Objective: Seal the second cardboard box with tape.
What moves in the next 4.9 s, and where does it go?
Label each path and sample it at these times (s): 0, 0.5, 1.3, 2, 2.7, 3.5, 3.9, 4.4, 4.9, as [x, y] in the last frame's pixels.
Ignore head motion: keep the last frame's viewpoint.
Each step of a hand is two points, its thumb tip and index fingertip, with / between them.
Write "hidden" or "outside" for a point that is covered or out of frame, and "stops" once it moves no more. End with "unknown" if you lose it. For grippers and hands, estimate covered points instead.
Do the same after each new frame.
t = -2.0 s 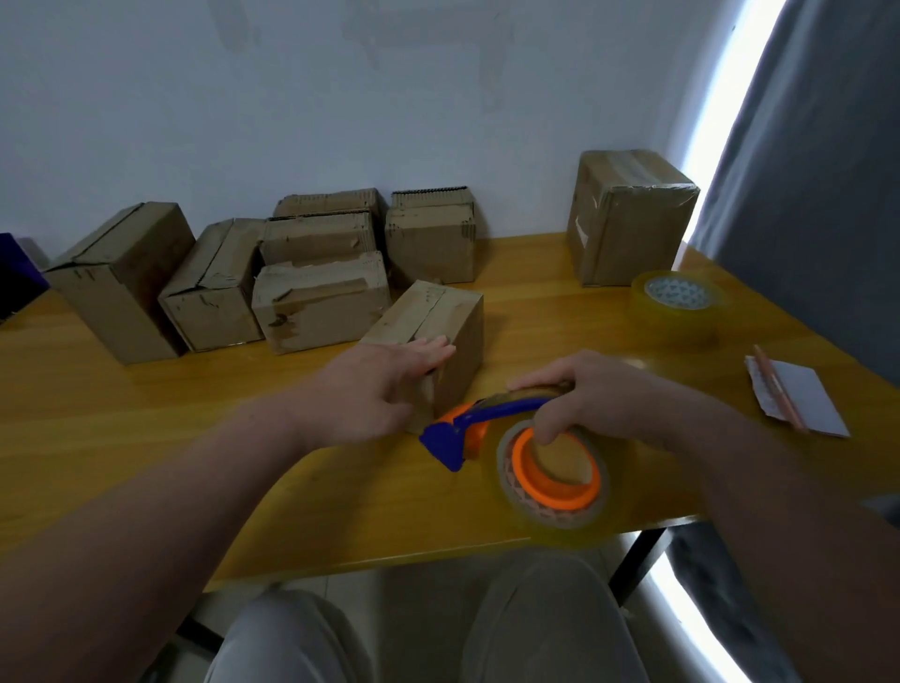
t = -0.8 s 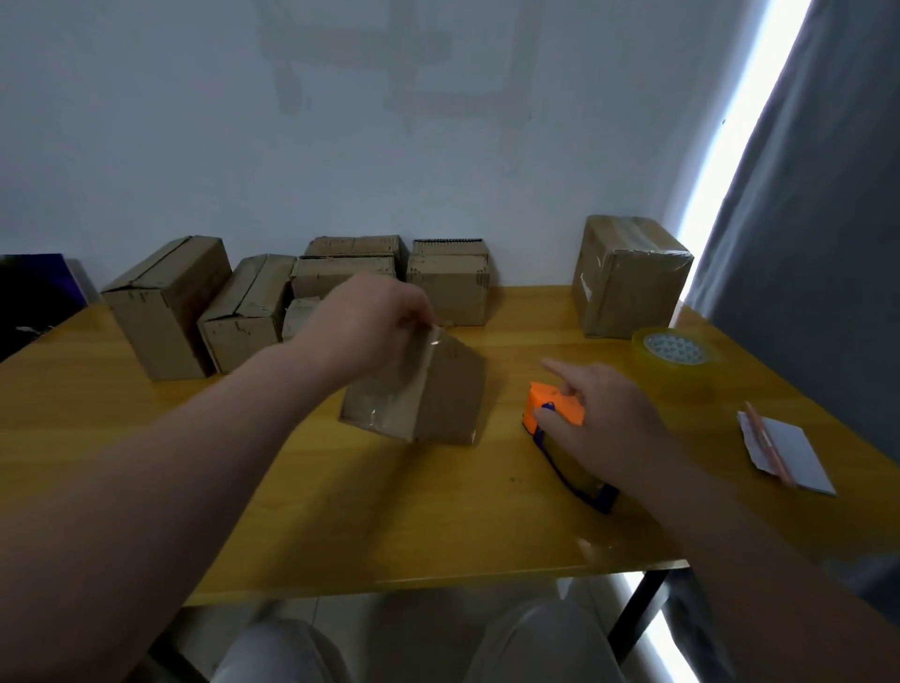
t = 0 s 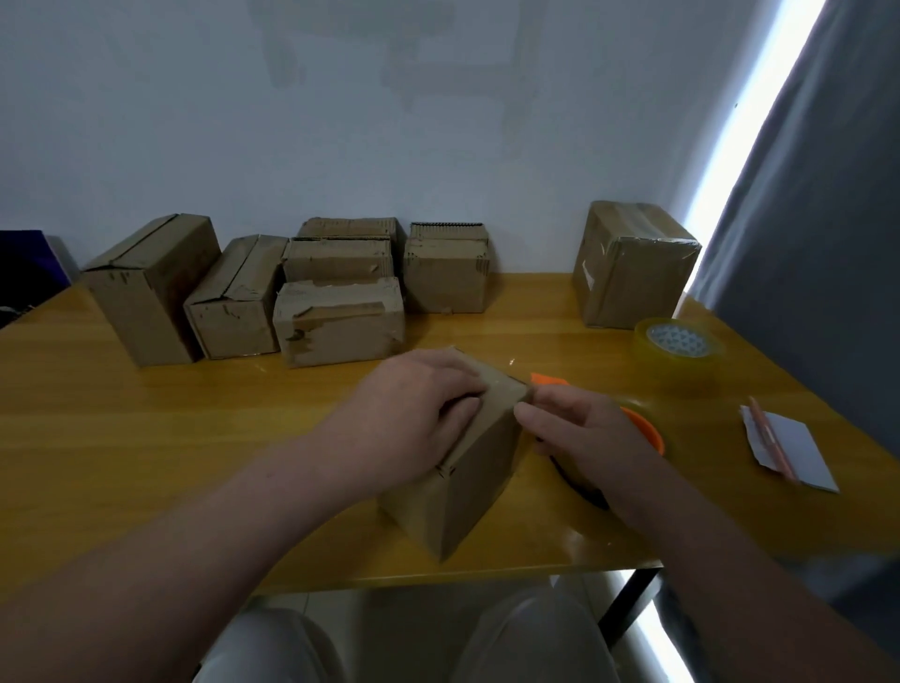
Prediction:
left hand: [486, 388]/[502, 370] [476, 408]/[490, 395] [474, 406]/[488, 389] [461, 393]/[417, 314] [457, 386]/[459, 353] [447, 396]/[446, 378] [429, 388]/[429, 389] [424, 382]/[423, 371] [414, 376]/[424, 346]
right hand: [517, 410]/[501, 400] [493, 387]/[496, 400] [511, 357]/[519, 413] [461, 369]/[461, 337] [457, 365]/[461, 328] [471, 353]/[501, 290] [472, 484]/[449, 335] [476, 490]/[433, 341] [474, 487]/[469, 348]

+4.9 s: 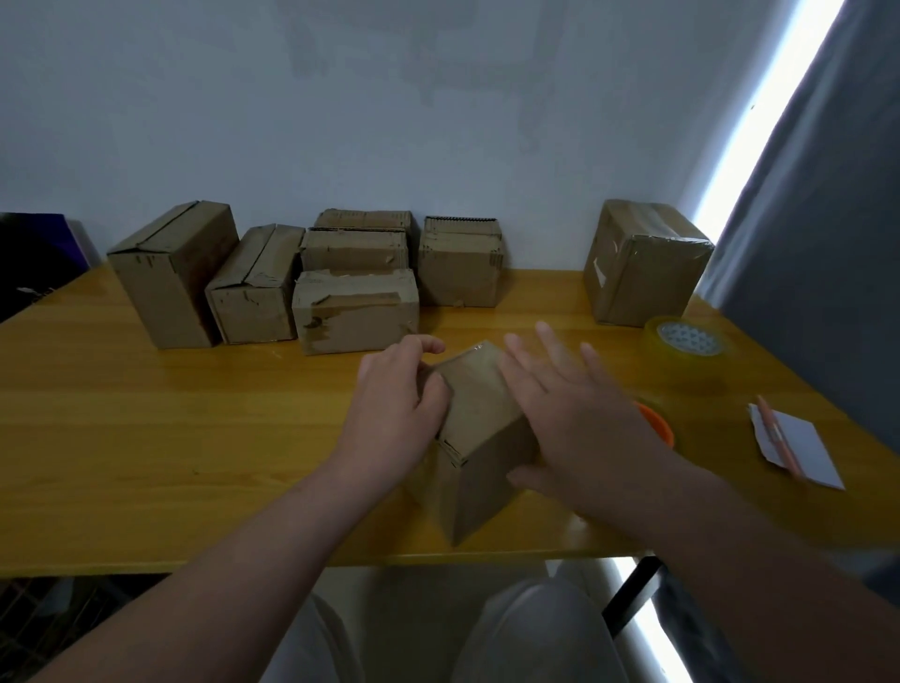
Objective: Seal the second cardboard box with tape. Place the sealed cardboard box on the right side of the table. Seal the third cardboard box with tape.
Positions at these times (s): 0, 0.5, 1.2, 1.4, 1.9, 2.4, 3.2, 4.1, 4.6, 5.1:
small taped cardboard box: [471, 437] [462, 443] [407, 411] [441, 310] [535, 254] [548, 255] [563, 246] stops
orange and blue tape dispenser: [652, 424] [652, 424] [652, 424] [652, 424] [652, 424] [652, 424] [652, 424] [583, 410] [558, 353] [551, 305]
small cardboard box with black print: [460, 270] [460, 270] [460, 270] [460, 270] [460, 270] [462, 256] [481, 276] [452, 425] [454, 416] [457, 409]
left hand: [436, 361]/[445, 333] [432, 361]/[450, 350] [341, 350]/[359, 352] [347, 284]/[355, 277] [435, 240]/[435, 219] [452, 277]/[457, 232] [473, 290]/[478, 264] [448, 439]/[447, 359] [455, 435]/[446, 341] [460, 431]/[453, 335]
right hand: [492, 470]/[491, 335] [480, 475]/[468, 345] [398, 432]/[406, 293] [430, 340]/[443, 202] [545, 265]/[526, 197] [548, 252]/[539, 227] [552, 283]/[535, 243] [577, 430]/[580, 371] [544, 387]/[575, 336] [573, 343]/[576, 271]

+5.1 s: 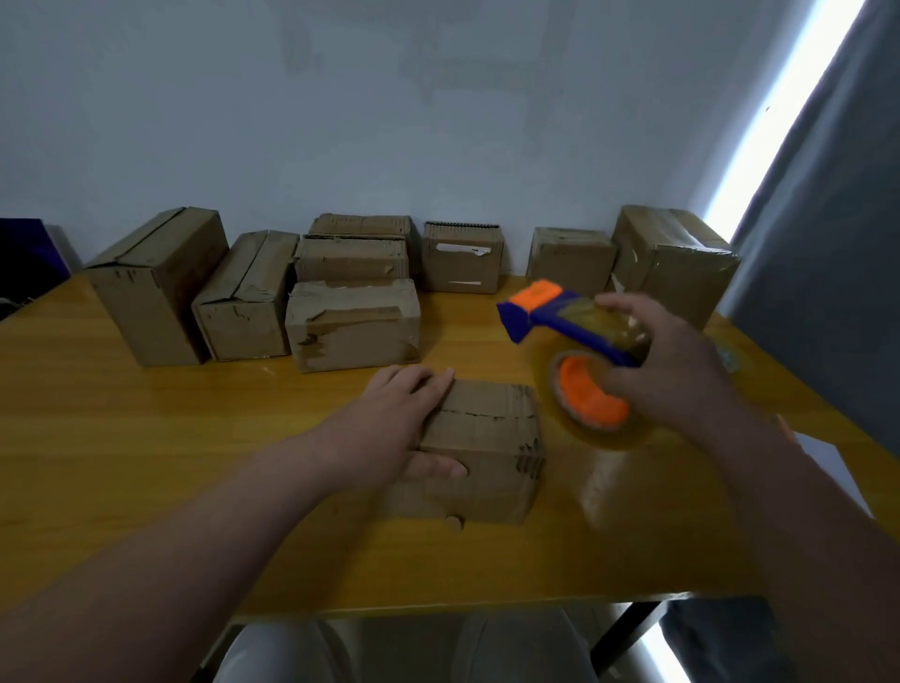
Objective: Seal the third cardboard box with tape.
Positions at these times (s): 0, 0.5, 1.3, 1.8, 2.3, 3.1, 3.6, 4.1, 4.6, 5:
orange and blue tape dispenser: [584, 352] [512, 348] [513, 348] [528, 341] [546, 370] [532, 371] [528, 369] [528, 361] [591, 408] [503, 413]
small cardboard box with black print: [468, 451] [469, 454] [459, 448] [459, 448] [459, 448] [458, 450] [460, 450] [470, 453] [478, 448] [413, 440]
left hand: [470, 469]/[459, 360] [477, 464]/[472, 363] [413, 349]/[417, 350] [387, 333]/[390, 336] [371, 374]/[367, 389] [385, 399]/[389, 412] [427, 422]/[422, 385] [477, 443]/[471, 371] [491, 447]/[459, 360] [433, 459]/[420, 345]
right hand: [591, 371]/[594, 293] [532, 363]/[496, 279] [533, 366]/[495, 278] [535, 353]/[494, 267] [550, 371]/[489, 312] [515, 363]/[464, 315] [513, 362]/[467, 312] [543, 363]/[511, 297] [634, 431]/[583, 352] [537, 449]/[504, 353]

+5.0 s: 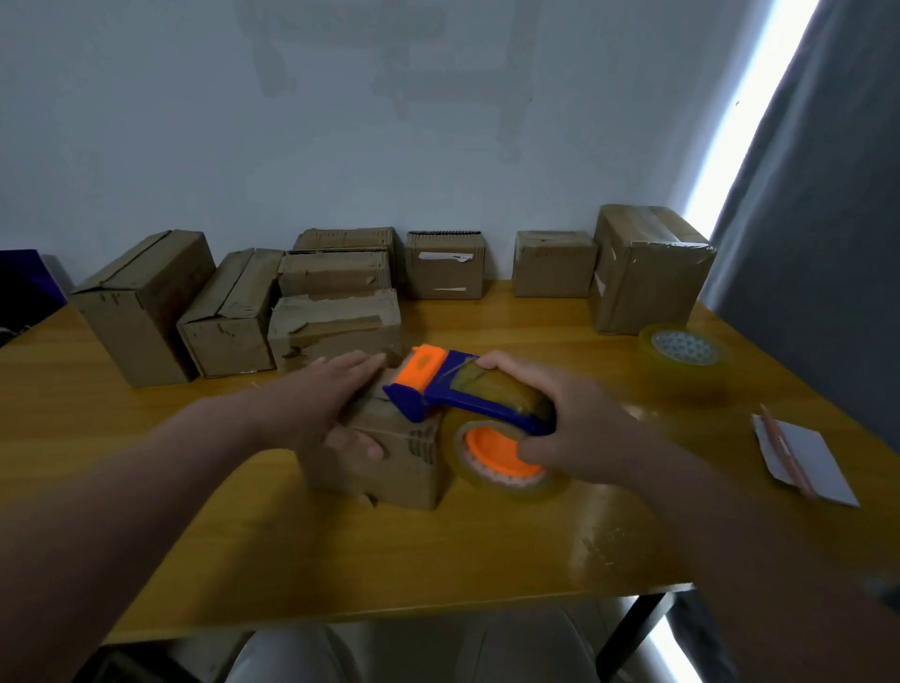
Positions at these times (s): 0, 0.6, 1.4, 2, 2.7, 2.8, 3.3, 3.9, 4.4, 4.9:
orange and blue tape dispenser: [485, 415] [487, 413] [546, 428] [478, 447] [480, 455] [480, 447] [483, 461] [508, 464] [496, 409] [503, 410]
small cardboard box with black print: [377, 444] [359, 434] [379, 439] [343, 427] [336, 427] [333, 426] [324, 426] [319, 435] [324, 427] [345, 421]
left hand: [402, 461]/[394, 352] [375, 450]/[354, 341] [417, 455]/[376, 358] [392, 447]/[403, 364] [391, 445]/[404, 364] [391, 445]/[403, 363] [389, 443]/[403, 363] [380, 446]/[402, 367] [386, 417]/[381, 360] [360, 457]/[395, 377]
right hand: [506, 447]/[469, 354] [510, 436]/[467, 354] [560, 457]/[517, 372] [490, 473]/[461, 388] [475, 456]/[437, 399] [472, 451]/[434, 396] [487, 446]/[456, 415] [491, 445]/[483, 417] [489, 425]/[508, 352] [501, 432]/[526, 373]

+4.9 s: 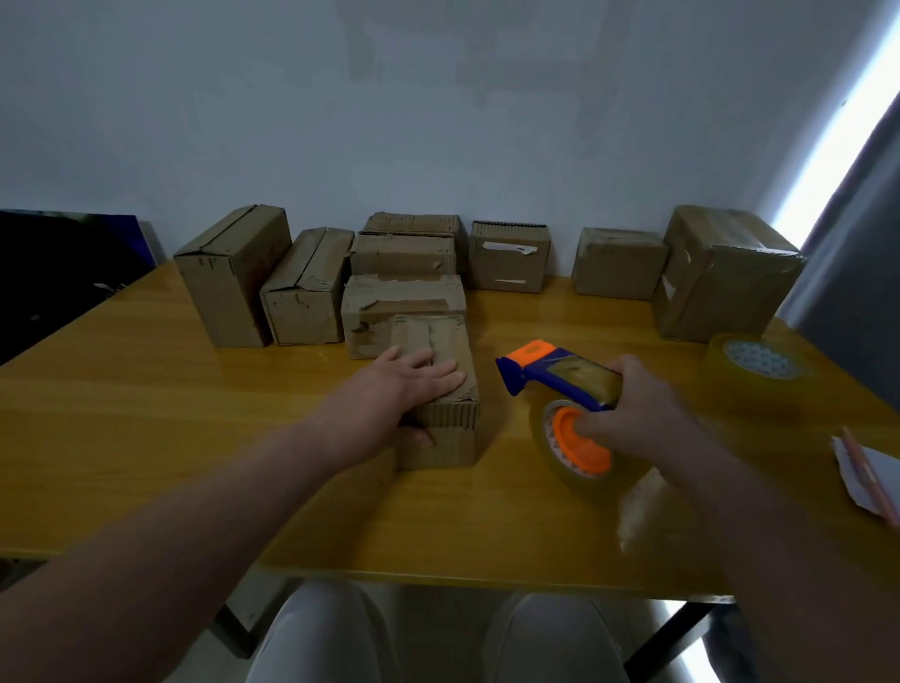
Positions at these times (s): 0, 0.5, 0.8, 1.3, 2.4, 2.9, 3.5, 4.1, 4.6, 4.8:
orange and blue tape dispenser: [570, 401] [569, 364] [557, 366] [539, 376] [572, 417] [552, 429] [555, 438] [561, 437] [602, 436] [652, 455]
small cardboard box with black print: [433, 390] [443, 387] [443, 387] [443, 387] [443, 387] [443, 387] [445, 381] [456, 368] [477, 377] [488, 380]
left hand: [428, 431]/[468, 357] [448, 327]/[448, 305] [454, 323]/[466, 345] [434, 339]/[433, 348] [387, 363]/[376, 380] [388, 380]/[393, 393] [374, 367]/[398, 381] [475, 401]/[466, 360] [474, 401]/[480, 361] [471, 396]/[475, 361]
right hand: [567, 422]/[595, 367] [574, 403]/[588, 325] [561, 408]/[575, 327] [541, 423]/[546, 327] [586, 460]/[560, 365] [571, 473]/[555, 385] [568, 474]/[551, 381] [568, 477]/[553, 382] [600, 478]/[588, 376] [631, 498]/[610, 388]

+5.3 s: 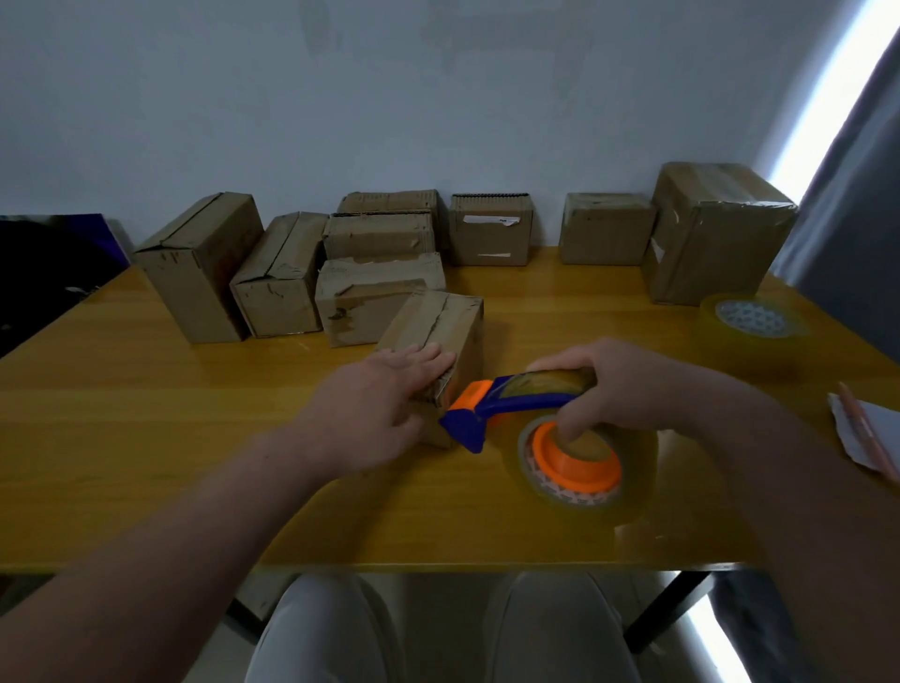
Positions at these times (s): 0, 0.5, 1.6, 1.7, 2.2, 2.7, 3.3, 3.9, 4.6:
orange and blue tape dispenser: [551, 430] [559, 461] [568, 402] [564, 387] stops
small cardboard box with black print: [433, 360] [429, 363] [412, 427] [414, 429] [409, 421] [424, 412] [428, 410] [423, 407] [415, 411]
left hand: [429, 412]/[463, 340] [415, 396]/[462, 331] [472, 320]/[481, 285] [489, 356]/[492, 318] [467, 426]/[453, 369] [469, 426]/[456, 376] [468, 430]/[457, 379] [456, 429]/[458, 369] [441, 358]/[434, 298]
right hand: [547, 434]/[513, 370] [551, 444]/[526, 407] [550, 384]/[546, 345] [536, 381]/[529, 342] [501, 397]/[483, 357] [492, 379]/[464, 343] [451, 322]/[459, 327] [522, 257]/[516, 293] [459, 317]/[453, 301]

